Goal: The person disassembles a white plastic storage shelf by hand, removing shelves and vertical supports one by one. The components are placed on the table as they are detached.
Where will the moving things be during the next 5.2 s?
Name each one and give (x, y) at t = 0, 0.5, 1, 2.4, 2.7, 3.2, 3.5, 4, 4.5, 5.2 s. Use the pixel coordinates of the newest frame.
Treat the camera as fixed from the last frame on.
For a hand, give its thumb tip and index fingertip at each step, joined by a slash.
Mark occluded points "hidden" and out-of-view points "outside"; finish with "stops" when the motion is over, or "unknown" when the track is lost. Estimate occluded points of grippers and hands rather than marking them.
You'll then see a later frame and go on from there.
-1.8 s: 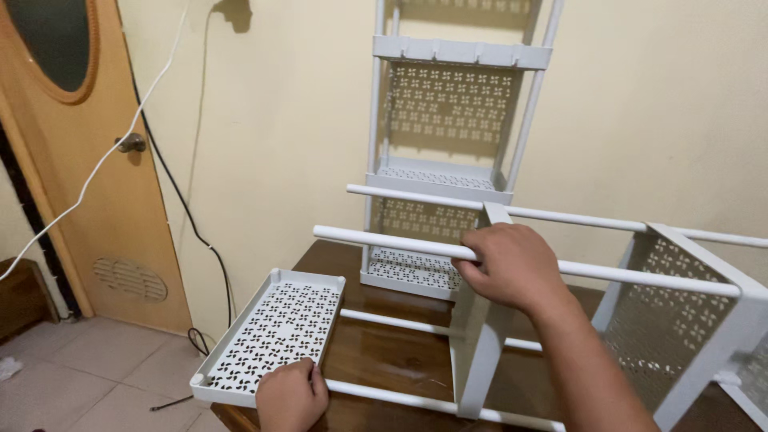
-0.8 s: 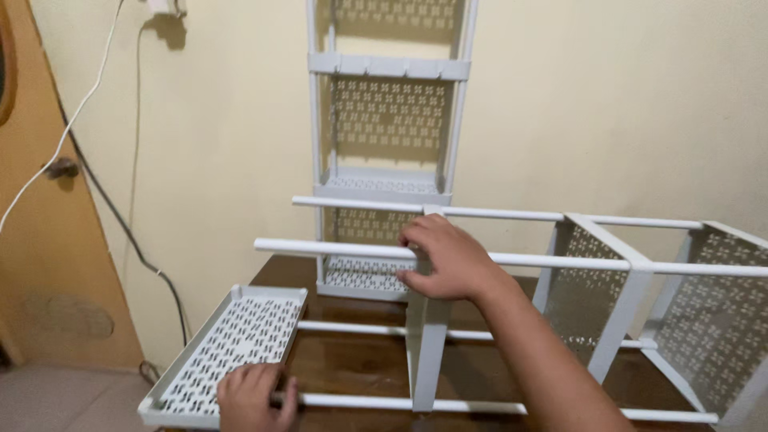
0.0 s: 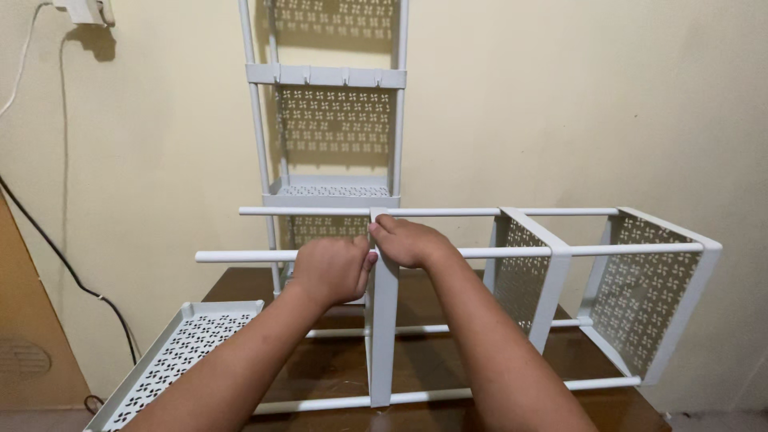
white plastic support rod: (282, 256) (278, 256) (282, 257) (280, 258) (286, 259) (297, 349) (305, 373) (306, 375) (311, 370) (311, 370)
white plastic support rod: (306, 404) (306, 404) (306, 404) (306, 404) (306, 404) (306, 404) (306, 404) (306, 404) (304, 392) (311, 390)
left hand: (373, 254)/(356, 259) (374, 248)/(355, 266) (375, 263)/(368, 247) (380, 257)/(366, 259) (383, 266)/(360, 275) (355, 365)/(368, 344) (357, 380)/(370, 354) (365, 380)/(366, 364) (370, 394)/(365, 379) (369, 396)/(365, 376)
right hand: (372, 225)/(379, 226) (371, 227)/(377, 227) (372, 228)/(377, 226) (371, 228)/(378, 229) (370, 227)/(377, 223) (379, 275)/(396, 239) (378, 355)/(406, 310) (374, 387)/(384, 358) (373, 391)/(387, 364) (375, 391)/(392, 368)

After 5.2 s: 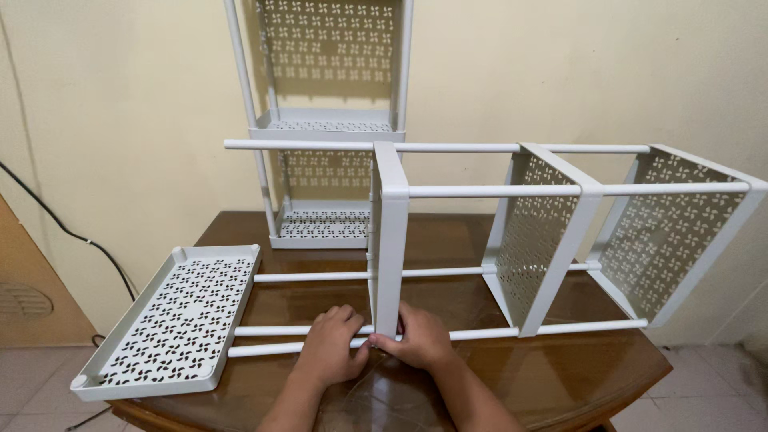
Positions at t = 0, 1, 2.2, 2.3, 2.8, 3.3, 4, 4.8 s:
white plastic support rod: (299, 348) (300, 344) (288, 365) (289, 365) (297, 352) (294, 362) (289, 365) (293, 368)
left hand: (365, 347)/(361, 328) (369, 350)/(365, 333) (372, 341)/(365, 342) (370, 344)/(361, 348) (372, 339)/(359, 345) (376, 340)/(369, 340) stops

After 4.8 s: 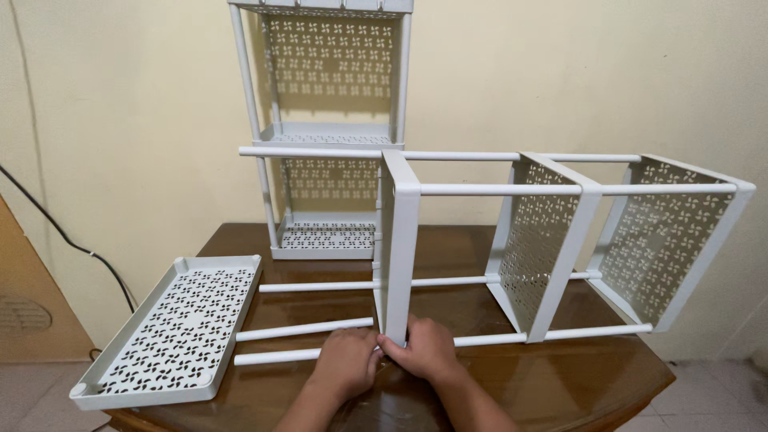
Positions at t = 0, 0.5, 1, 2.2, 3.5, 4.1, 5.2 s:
white plastic shelf unit: (541, 238) (540, 236) (543, 237) (543, 238) (544, 243) (547, 243) (559, 239)
white plastic support rod: (307, 354) (304, 354) (306, 353) (307, 352) (309, 339) (312, 332) (305, 333)
left hand: (380, 351)/(374, 347) (378, 355)/(366, 360) (378, 354)/(368, 354) (380, 351)/(371, 344) (359, 344)/(361, 325) (377, 327)/(379, 314) (411, 198)/(421, 194)

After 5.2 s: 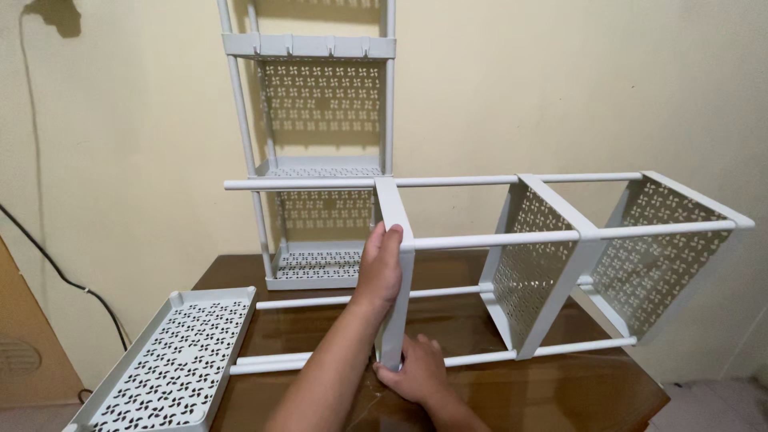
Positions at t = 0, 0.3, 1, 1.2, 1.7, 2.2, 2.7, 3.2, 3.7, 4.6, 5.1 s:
white plastic shelf unit: (538, 264) (545, 266) (560, 281) (561, 285) (570, 306) (572, 307) (550, 300) (537, 298) (531, 303) (526, 308) (528, 311)
white plastic support rod: (300, 184) (300, 184) (300, 184) (300, 184) (300, 184) (300, 184) (300, 184) (300, 184) (300, 184) (300, 184) (286, 323)
left hand: (395, 228)/(405, 222) (401, 245)/(415, 239) (389, 312)/(395, 318) (394, 323)/(398, 323) (402, 358)/(403, 354) (396, 357)/(394, 358) (414, 365)/(419, 355) (413, 380)/(415, 377) (411, 389)/(404, 383) (387, 369)/(376, 376) (380, 325)/(370, 326)
right hand: (379, 369)/(390, 352) (375, 366)/(391, 353) (375, 361)/(376, 341) (377, 362)/(378, 348) (380, 361)/(381, 343) (379, 358)/(380, 335) (386, 360)/(391, 361) (385, 402)/(384, 374) (420, 393)/(417, 364) (394, 304)/(402, 287) (394, 308)/(402, 291)

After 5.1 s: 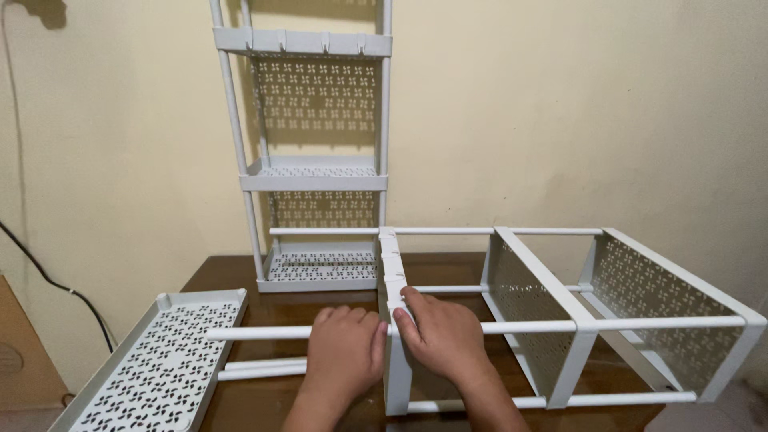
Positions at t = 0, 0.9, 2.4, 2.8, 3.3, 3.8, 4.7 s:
left hand: (386, 327)/(375, 328) (389, 339)/(380, 332) (383, 341)/(379, 335) (384, 341)/(374, 346) (386, 350)/(377, 324) (377, 342)/(372, 336) (387, 333)/(371, 344)

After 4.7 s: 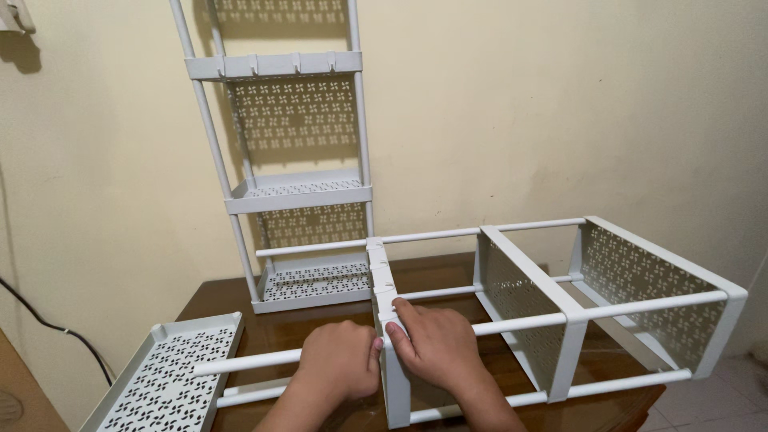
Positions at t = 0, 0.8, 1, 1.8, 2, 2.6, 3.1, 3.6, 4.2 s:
left hand: (378, 345)/(363, 358) (356, 414)/(364, 410) (365, 402)/(356, 386) (371, 355)/(367, 347) (369, 352)/(365, 349) (383, 350)/(379, 338) (380, 351)/(373, 347) (385, 354)/(380, 333) (371, 353)/(378, 344)

